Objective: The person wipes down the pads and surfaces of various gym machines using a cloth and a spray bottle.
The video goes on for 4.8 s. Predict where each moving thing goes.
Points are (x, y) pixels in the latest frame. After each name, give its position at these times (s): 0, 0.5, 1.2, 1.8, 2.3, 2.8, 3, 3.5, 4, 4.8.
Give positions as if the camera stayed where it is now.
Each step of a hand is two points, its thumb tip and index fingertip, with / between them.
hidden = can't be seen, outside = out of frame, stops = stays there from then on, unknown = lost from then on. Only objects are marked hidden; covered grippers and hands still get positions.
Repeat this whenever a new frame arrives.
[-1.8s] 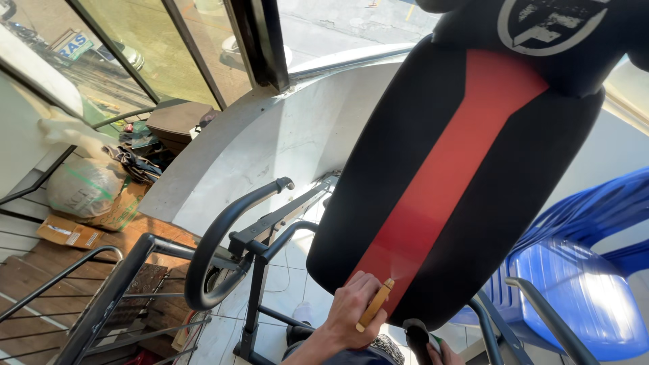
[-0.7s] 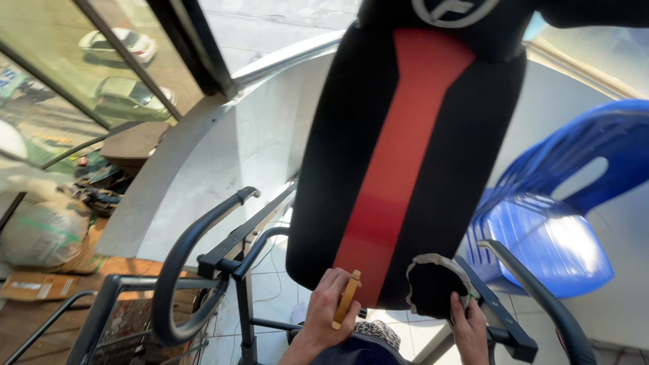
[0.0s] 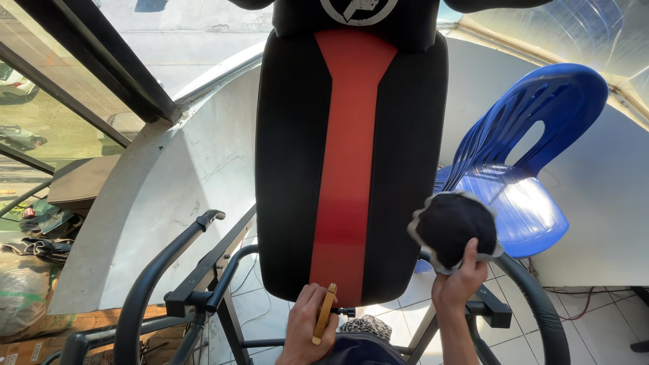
amber spray bottle: (322, 317) (315, 318) (308, 321) (306, 323) (310, 324) (311, 319) (308, 324) (310, 323) (309, 316) (309, 313)
green, grey and black cleaning cloth: (453, 231) (394, 184) (377, 178) (379, 186) (377, 187) (384, 169) (404, 88) (396, 103) (379, 160) (378, 226)
left hand: (335, 315)/(335, 304) (325, 316)/(327, 303) (320, 315)/(319, 300) (317, 318)/(315, 299) (323, 318)/(319, 296) (323, 314)/(320, 296) (321, 317)/(318, 298) (323, 318)/(319, 297) (323, 309)/(317, 290) (320, 309)/(320, 292)
right hand: (476, 240)/(474, 229) (374, 212)/(373, 187) (352, 185)/(360, 167) (369, 186)/(364, 178) (346, 195)/(364, 167) (365, 160)/(382, 135) (389, 77)/(404, 50) (382, 103)/(396, 94) (388, 164)/(380, 155) (376, 229)/(373, 224)

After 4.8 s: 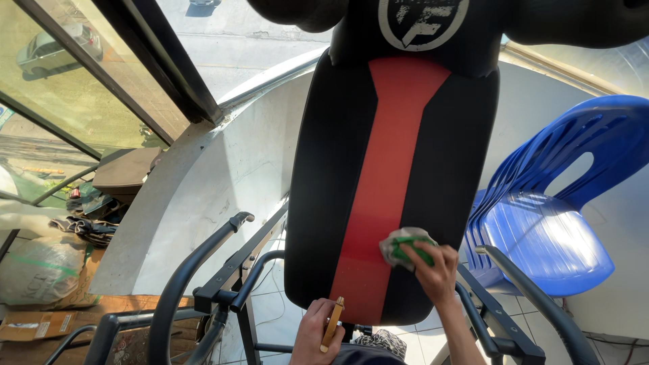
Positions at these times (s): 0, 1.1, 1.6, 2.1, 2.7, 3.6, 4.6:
amber spray bottle: (331, 328) (325, 334) (310, 342) (312, 341) (325, 337) (405, 320) (404, 306)
green, grey and black cleaning cloth: (409, 248) (344, 255) (330, 281) (373, 123) (377, 127) (378, 127) (354, 73)
left hand: (342, 326)/(343, 309) (334, 326)/(340, 312) (317, 334)/(321, 317) (321, 335)/(326, 317) (334, 333)/(341, 316) (404, 150)/(383, 113) (366, 75)/(340, 50)
right hand: (406, 251)/(403, 245) (339, 260)/(327, 255) (335, 294)/(316, 290) (344, 140)/(356, 116) (343, 166)/(357, 124) (382, 328)/(417, 280) (384, 313)/(401, 287)

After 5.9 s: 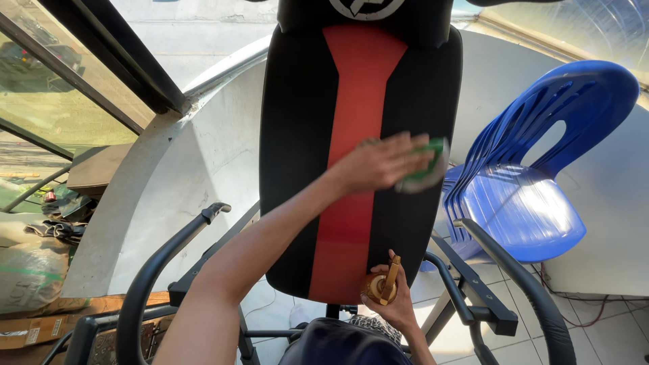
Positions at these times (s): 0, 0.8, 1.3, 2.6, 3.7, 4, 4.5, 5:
amber spray bottle: (381, 288) (438, 341) (434, 333) (403, 311) (384, 325) (398, 328) (402, 343) (407, 345)
green, grey and black cleaning cloth: (423, 163) (445, 154) (407, 259) (347, 284) (366, 138) (370, 289) (414, 121) (360, 321)
left hand: (402, 165)/(431, 159) (404, 167)/(444, 154) (406, 280)/(424, 272) (340, 298)/(361, 293) (374, 155)/(385, 134) (366, 300)/(382, 299) (415, 145)/(443, 126) (365, 331)/(371, 327)
right hand: (362, 294)/(379, 265) (416, 347)/(457, 306) (411, 337)/(453, 297) (383, 318)/(422, 274) (366, 338)/(390, 284) (380, 339)/(407, 289) (384, 352)/(412, 300) (388, 357)/(411, 305)

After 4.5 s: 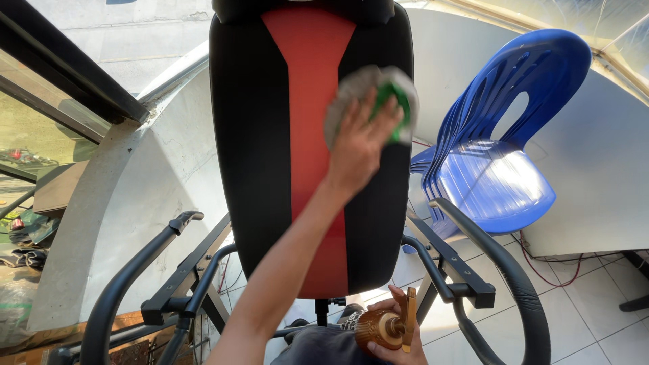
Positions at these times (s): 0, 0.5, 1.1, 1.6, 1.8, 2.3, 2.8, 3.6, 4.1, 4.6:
amber spray bottle: (384, 330) (389, 330) (355, 317) (366, 308) (373, 271) (373, 239) (378, 247) (359, 271) (384, 293) (385, 300)
green, grey and black cleaning cloth: (372, 106) (348, 311) (237, 217) (319, 126) (336, 234) (328, 251) (332, 260) (229, 154) (341, 249) (301, 110)
left hand: (376, 130)/(401, 109) (354, 321)/(359, 315) (223, 224)/(223, 210) (323, 143)/(338, 123) (327, 249)/(352, 239) (328, 264)/(348, 256) (326, 272)/(345, 258) (214, 148)/(228, 134) (336, 261)/(360, 252) (294, 134)/(294, 112)
right hand: (367, 341)/(391, 286) (372, 345)/(391, 290) (337, 329)/(345, 291) (354, 316)/(363, 264) (358, 278)/(376, 229) (363, 238)/(383, 198) (373, 233)/(378, 199) (344, 255)/(345, 232) (374, 278)/(376, 253) (376, 286)/(380, 257)

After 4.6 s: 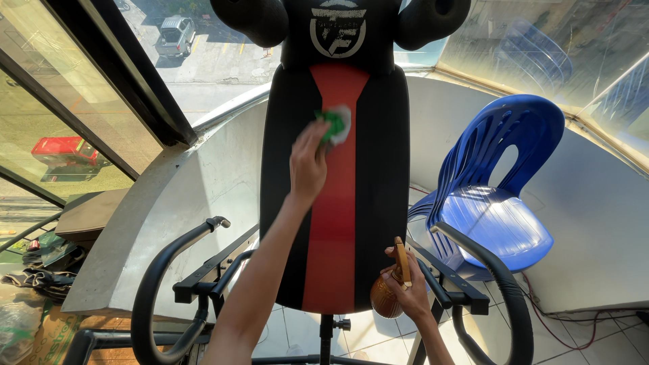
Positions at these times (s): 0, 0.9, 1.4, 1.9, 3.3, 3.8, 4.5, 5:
amber spray bottle: (390, 288) (402, 300) (404, 307) (402, 318) (384, 314) (349, 319) stops
green, grey and black cleaning cloth: (333, 125) (348, 128) (364, 286) (375, 132) (315, 334) (281, 325) (285, 281) (278, 291)
left hand: (325, 143)/(328, 125) (339, 147)/(341, 125) (356, 301)/(381, 296) (380, 144)/(393, 126) (318, 340)/(330, 337) (268, 330)/(278, 319) (266, 276)/(281, 268) (256, 289)/(272, 279)
right hand: (383, 274)/(387, 252) (396, 286)/(400, 264) (397, 292)/(402, 269) (397, 301)/(403, 280) (377, 299)/(380, 277) (339, 307)/(338, 288) (335, 310)/(334, 293) (340, 307)/(340, 291)

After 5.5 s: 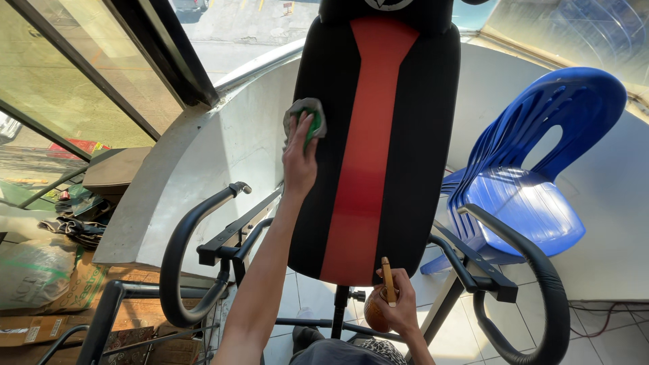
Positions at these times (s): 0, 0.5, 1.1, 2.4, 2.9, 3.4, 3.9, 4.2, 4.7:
amber spray bottle: (381, 303) (392, 309) (401, 325) (405, 325) (392, 318) (395, 318) (375, 305) (372, 303) (359, 291)
green, grey and black cleaning cloth: (305, 123) (355, 278) (377, 183) (356, 148) (333, 289) (329, 47) (316, 221) (314, 236) (305, 99)
left hand: (316, 139)/(310, 116) (347, 294)/(372, 289) (377, 200)/(396, 188) (351, 159)/(372, 146) (316, 294)/(332, 279) (341, 63)/(350, 42) (316, 232)/(333, 222) (301, 246)/(308, 231) (297, 120)/(310, 98)
right hand: (375, 292)/(378, 276) (387, 300)/(390, 281) (396, 312)/(400, 292) (399, 312)/(403, 294) (386, 309)/(390, 286) (390, 308)/(396, 287) (369, 295)/(373, 275) (367, 298)/(370, 275) (350, 281)/(353, 253)

